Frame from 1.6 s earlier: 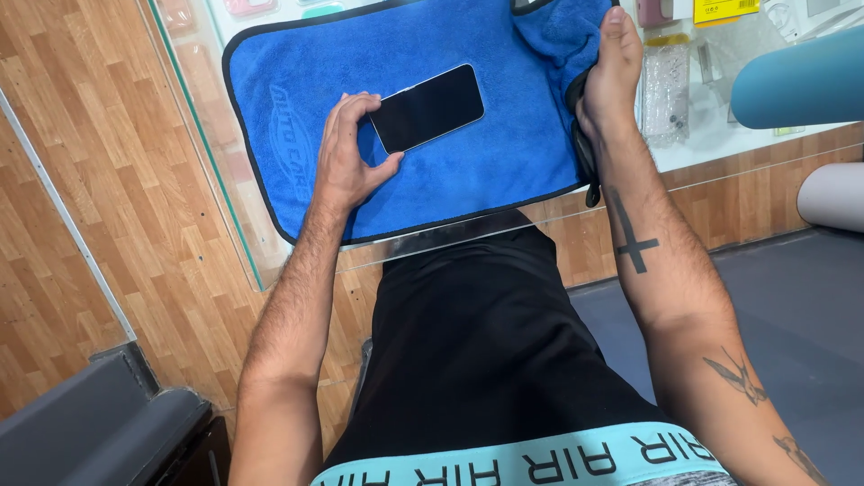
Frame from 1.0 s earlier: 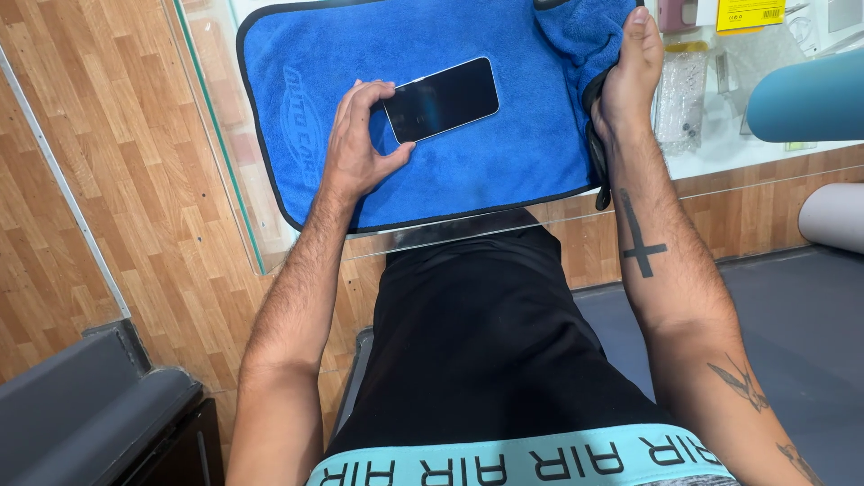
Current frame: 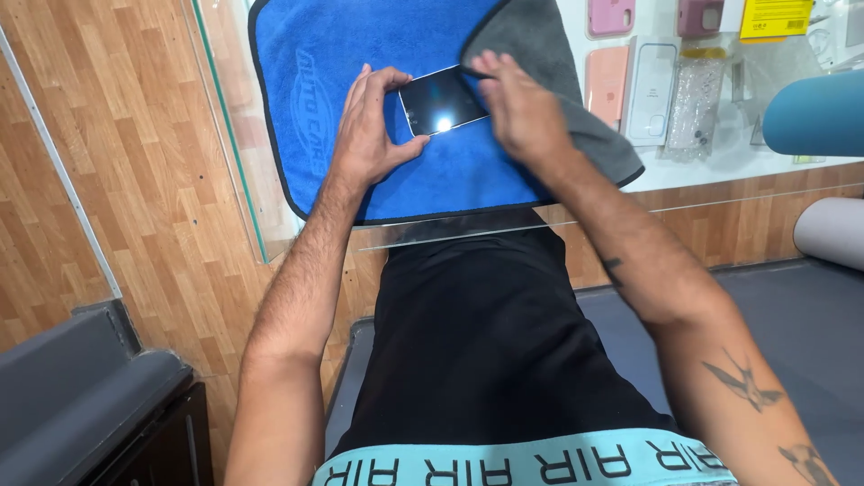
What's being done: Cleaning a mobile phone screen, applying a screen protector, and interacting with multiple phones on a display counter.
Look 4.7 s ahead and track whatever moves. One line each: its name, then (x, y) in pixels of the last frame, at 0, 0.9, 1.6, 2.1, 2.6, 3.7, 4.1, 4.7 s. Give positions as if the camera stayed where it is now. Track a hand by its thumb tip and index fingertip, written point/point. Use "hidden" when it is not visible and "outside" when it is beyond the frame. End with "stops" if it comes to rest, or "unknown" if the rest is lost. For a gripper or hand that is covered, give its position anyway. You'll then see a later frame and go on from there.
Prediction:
lavender iPhone: (448, 100) (430, 104) (462, 108) (442, 122) (445, 120) (450, 120) (449, 129) (446, 118)
blue and gray microfiber cloth: (432, 103) (449, 99) (446, 101) (428, 112) (430, 120) (436, 115) (436, 121) (442, 99)
left hand: (428, 140)/(406, 79) (384, 79)/outside (463, 157)/(448, 70) (434, 158)/(402, 75) (435, 158)/(406, 75) (435, 162)/(414, 78) (433, 161)/(415, 79) (431, 163)/(416, 87)
right hand: (484, 94)/(479, 67) (650, 47)/(621, 44) (634, 35)/(616, 19) (449, 109)/(455, 99) (457, 101)/(462, 82) (482, 106)/(489, 103) (472, 112)/(480, 101) (642, 34)/(631, 39)

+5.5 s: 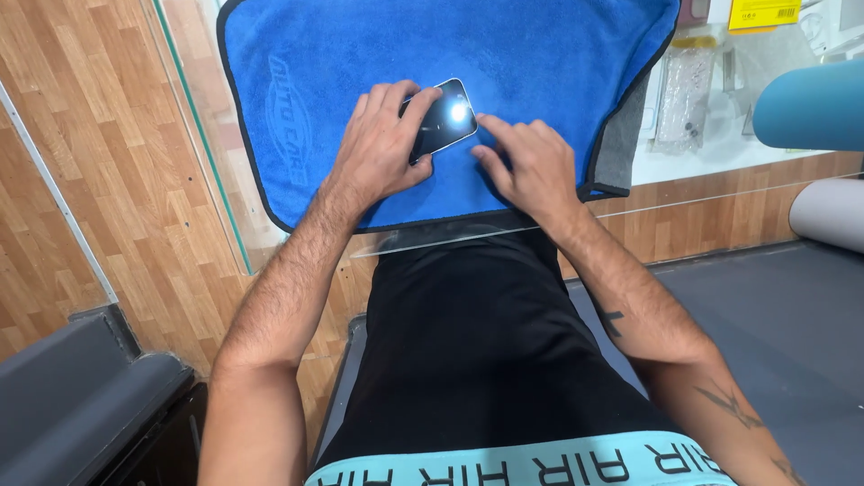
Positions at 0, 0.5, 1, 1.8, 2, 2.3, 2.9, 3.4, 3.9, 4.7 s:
left hand: (422, 156)/(435, 95) (421, 158)/(439, 90) (420, 157)/(445, 107) (421, 158)/(440, 130) (421, 158)/(439, 132) (421, 157)/(439, 133) (421, 157)/(438, 135) (420, 156)/(442, 115) (421, 157)/(438, 129) (422, 159)/(436, 134)
right hand: (474, 151)/(481, 119) (468, 146)/(470, 120) (471, 139)/(468, 118) (469, 135)/(464, 111) (468, 135)/(461, 110) (468, 133)/(460, 108) (468, 127)/(458, 105) (472, 143)/(467, 124) (468, 134)/(461, 109) (466, 128)/(460, 105)

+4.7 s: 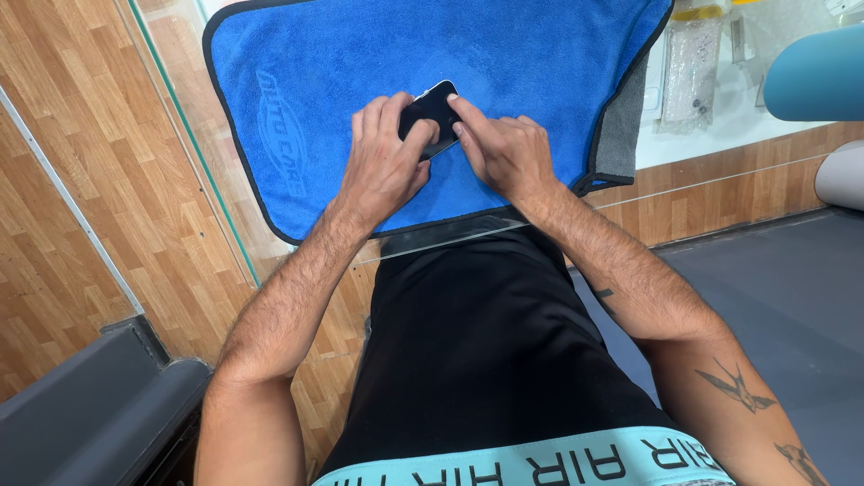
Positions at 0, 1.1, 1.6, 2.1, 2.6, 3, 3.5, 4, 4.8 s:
blue and gray microfiber cloth: (429, 108) (429, 108) (429, 108) (423, 111) (398, 117) (397, 116) (410, 113) (423, 109) (395, 111)
left hand: (417, 160)/(429, 135) (419, 160)/(430, 138) (421, 160)/(425, 125) (420, 160)/(415, 107) (420, 158)/(401, 105) (421, 162)/(404, 104) (419, 156)/(407, 101) (428, 161)/(412, 86) (392, 180)/(358, 108)
right hand: (459, 126)/(451, 104) (465, 125)/(451, 102) (481, 97)/(469, 89) (616, 3)/outside (447, 145)/(431, 112) (457, 137)/(442, 108) (577, 50)/(567, 27) (608, 10)/outside (453, 148)/(431, 108)

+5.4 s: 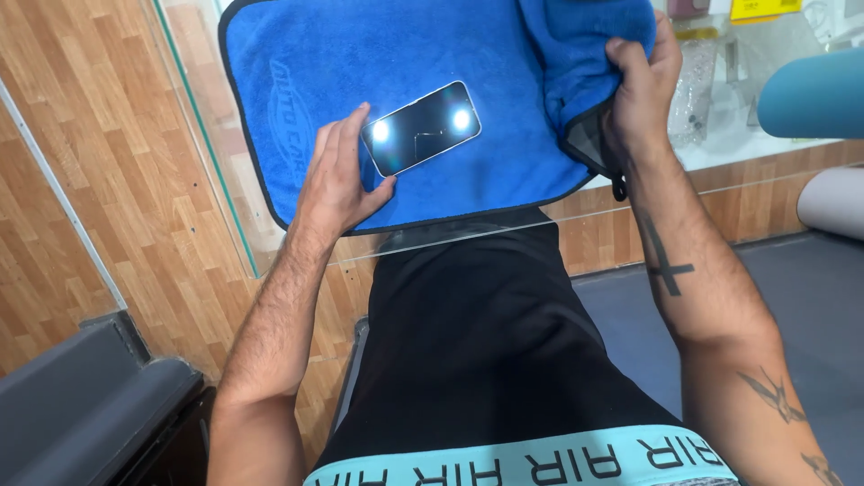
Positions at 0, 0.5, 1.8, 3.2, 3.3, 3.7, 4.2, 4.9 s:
lavender iPhone: (421, 128) (419, 130) (427, 125) (377, 153) (396, 139) (373, 143) (426, 127) (430, 117)
blue and gray microfiber cloth: (432, 105) (408, 109) (419, 110) (395, 119) (396, 113) (395, 112) (431, 104) (450, 107)
left hand: (392, 180)/(363, 108) (389, 181)/(356, 107) (397, 173)/(384, 111) (391, 186)/(345, 93) (392, 182)/(344, 95) (396, 181)/(341, 91) (394, 179)/(366, 93) (414, 159)/(390, 79)
right hand: (608, 42)/(624, 24) (468, 127)/(446, 98) (587, 56)/(584, 54) (421, 194)/(398, 162) (438, 176)/(417, 146) (416, 186)/(396, 154) (645, 28)/(657, 26) (633, 105)/(652, 75)

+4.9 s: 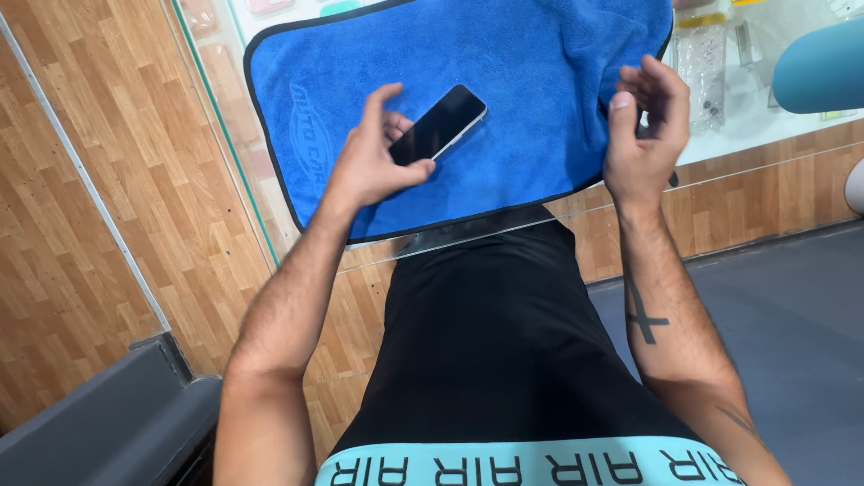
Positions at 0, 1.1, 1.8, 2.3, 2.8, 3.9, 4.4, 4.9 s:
lavender iPhone: (437, 126) (259, 136) (237, 146) (279, 132) (448, 129) (408, 96) (424, 133) (416, 139)
blue and gray microfiber cloth: (452, 113) (452, 113) (452, 113) (452, 113) (452, 113) (452, 113) (428, 111) (404, 124)
left hand: (424, 166)/(399, 93) (249, 194)/(272, 118) (219, 211)/(271, 126) (264, 191)/(302, 116) (447, 155)/(405, 124) (417, 150)/(367, 75) (420, 175)/(380, 117) (412, 178)/(373, 120)
right hand: (630, 97)/(645, 67) (548, 122)/(538, 115) (540, 131)/(532, 125) (552, 119)/(544, 111) (521, 127)/(518, 105) (687, 1)/outside (572, 42)/(577, 26) (442, 121)/(430, 105)

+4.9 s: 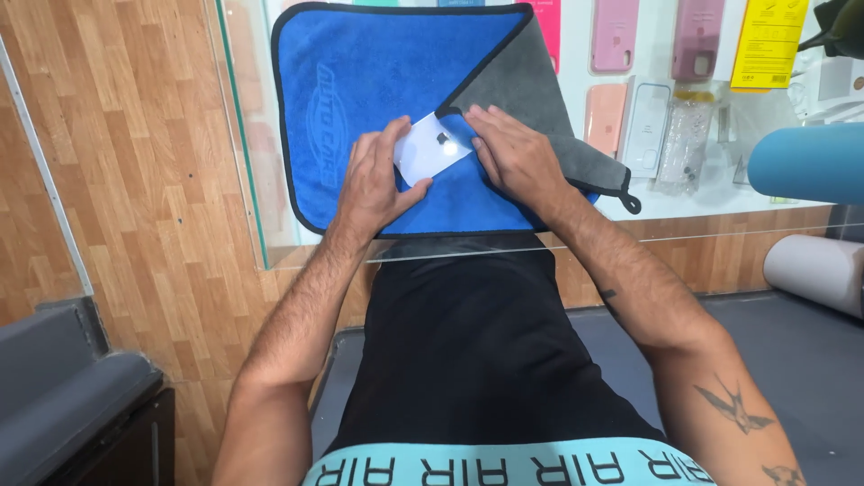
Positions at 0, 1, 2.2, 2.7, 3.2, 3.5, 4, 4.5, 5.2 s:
blue and gray microfiber cloth: (439, 121) (443, 124) (436, 123) (434, 126) (436, 125) (440, 122) (456, 135) (503, 132) (503, 132)
left hand: (428, 177)/(408, 110) (433, 181)/(389, 104) (428, 184)/(401, 106) (425, 185)/(407, 109) (428, 187)/(413, 108) (427, 184)/(414, 106) (441, 180)/(424, 107) (440, 169)/(403, 158) (415, 187)/(458, 154)
right hand: (476, 128)/(468, 109) (439, 160)/(431, 137) (450, 145)/(446, 121) (466, 181)/(456, 156) (475, 116)/(474, 89) (463, 147)/(457, 131) (649, 85)/(655, 59) (651, 126)/(691, 96) (596, 160)/(605, 135)

